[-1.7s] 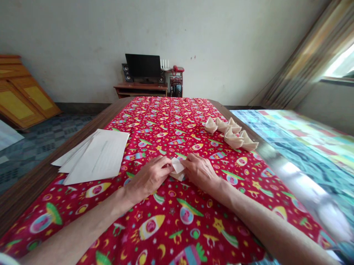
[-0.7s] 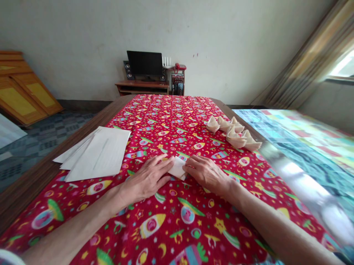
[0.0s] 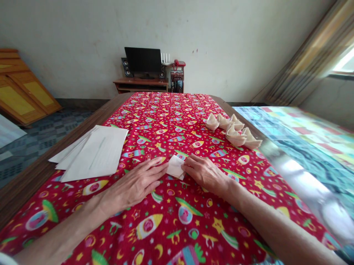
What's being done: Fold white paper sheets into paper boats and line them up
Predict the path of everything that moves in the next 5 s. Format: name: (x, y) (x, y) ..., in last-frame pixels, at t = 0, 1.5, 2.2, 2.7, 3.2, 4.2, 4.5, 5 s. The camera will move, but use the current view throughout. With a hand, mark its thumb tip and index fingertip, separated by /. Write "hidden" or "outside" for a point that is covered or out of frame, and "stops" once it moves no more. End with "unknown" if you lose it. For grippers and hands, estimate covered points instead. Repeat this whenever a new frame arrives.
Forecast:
white folded paper boat: (176, 167) (176, 167) (178, 166) (175, 164) (175, 167) (181, 154) (177, 159) (178, 164)
left hand: (158, 181)/(171, 171) (167, 164)/(164, 168) (169, 173)/(178, 168) (163, 176)/(180, 167) (155, 176)/(168, 170) (180, 160)/(180, 161) (177, 171)/(179, 152) (174, 169)/(180, 165)
right hand: (186, 172)/(186, 173) (183, 161)/(187, 163) (184, 161)/(187, 162) (180, 173)/(174, 170) (189, 170)/(186, 172) (178, 169)/(173, 152) (187, 158)/(179, 157) (183, 169)/(180, 164)

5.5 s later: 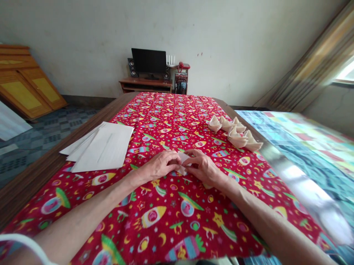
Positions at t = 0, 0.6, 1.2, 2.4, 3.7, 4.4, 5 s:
left hand: (179, 166)/(180, 166) (177, 164)/(179, 164) (177, 166)/(176, 166) (177, 163)/(169, 167) (168, 172)/(186, 163) (165, 174)/(183, 164) (164, 173)/(182, 165)
right hand: (186, 168)/(182, 167) (190, 165)/(186, 161) (186, 167)/(182, 168) (185, 159)/(189, 161) (184, 159)/(189, 161) (186, 158)/(190, 162) (191, 171)/(180, 163)

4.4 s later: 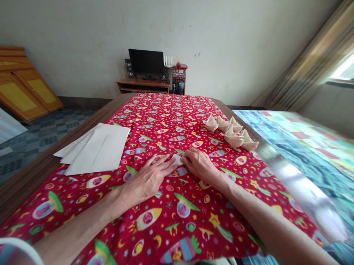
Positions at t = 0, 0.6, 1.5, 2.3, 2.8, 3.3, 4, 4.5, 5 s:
white folded paper boat: (178, 160) (176, 159) (174, 161) (168, 156) (175, 158) (172, 164) (171, 168) stops
left hand: (161, 175)/(179, 165) (160, 174)/(179, 165) (164, 167)/(177, 158) (172, 157)/(169, 139) (169, 162)/(177, 145) (166, 161)/(176, 154) (164, 173)/(170, 173) (166, 169)/(167, 171) (166, 167)/(162, 172)
right hand: (183, 159)/(187, 162) (188, 172)/(176, 164) (180, 165)/(180, 165) (174, 158)/(177, 163) (176, 161)/(176, 161) (178, 162)/(176, 162) (179, 171)/(179, 172) (177, 169)/(177, 171) (177, 167)/(180, 169)

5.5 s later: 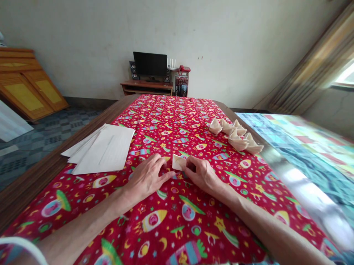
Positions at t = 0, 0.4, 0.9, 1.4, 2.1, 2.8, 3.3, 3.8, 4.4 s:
white folded paper boat: (179, 163) (174, 164) (177, 168) (176, 170) (176, 171) (178, 170) (179, 169) (179, 159) (179, 162)
left hand: (173, 171)/(166, 168) (168, 162)/(168, 165) (174, 169)/(172, 171) (171, 171)/(171, 175) (170, 168)/(168, 170) (178, 163)/(175, 166) (177, 160)/(174, 164) (166, 153)/(164, 156) (167, 160)/(178, 155)
right hand: (185, 168)/(188, 171) (177, 171)/(181, 173) (183, 170)/(183, 173) (182, 172)/(182, 175) (182, 169)/(184, 171) (183, 166)/(183, 162) (184, 162)/(184, 165) (194, 154)/(194, 159) (192, 159)/(194, 162)

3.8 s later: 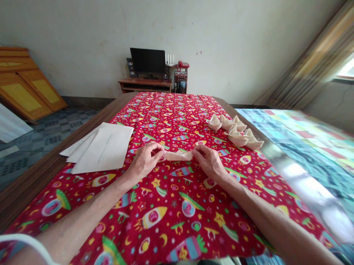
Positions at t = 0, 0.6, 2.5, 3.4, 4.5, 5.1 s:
white folded paper boat: (178, 156) (178, 160) (178, 159) (177, 163) (181, 156) (229, 129)
left hand: (165, 151)/(163, 153) (166, 158)/(177, 153) unknown
right hand: (194, 151)/(194, 156) (191, 156)/(193, 159) (187, 159)/(191, 159) (182, 159)/(183, 160) (185, 161)/(183, 155) (231, 126)/(227, 126)

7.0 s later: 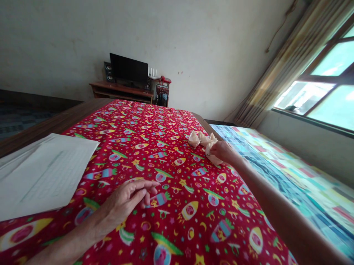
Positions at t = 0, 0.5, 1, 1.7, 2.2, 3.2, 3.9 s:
white paper sheet: (44, 174) (44, 174) (44, 174) (45, 172) (42, 173) (41, 174) (125, 171)
left hand: (150, 190)/(159, 186) (150, 191)/(160, 186) (148, 191)/(159, 188) (61, 205)/(68, 179) (60, 201)/(65, 181) (57, 201)/(64, 187) (132, 199)/(130, 202)
right hand: (211, 151)/(213, 154) (214, 150)/(215, 152) (214, 144)/(214, 148) (186, 175)/(187, 178) stops

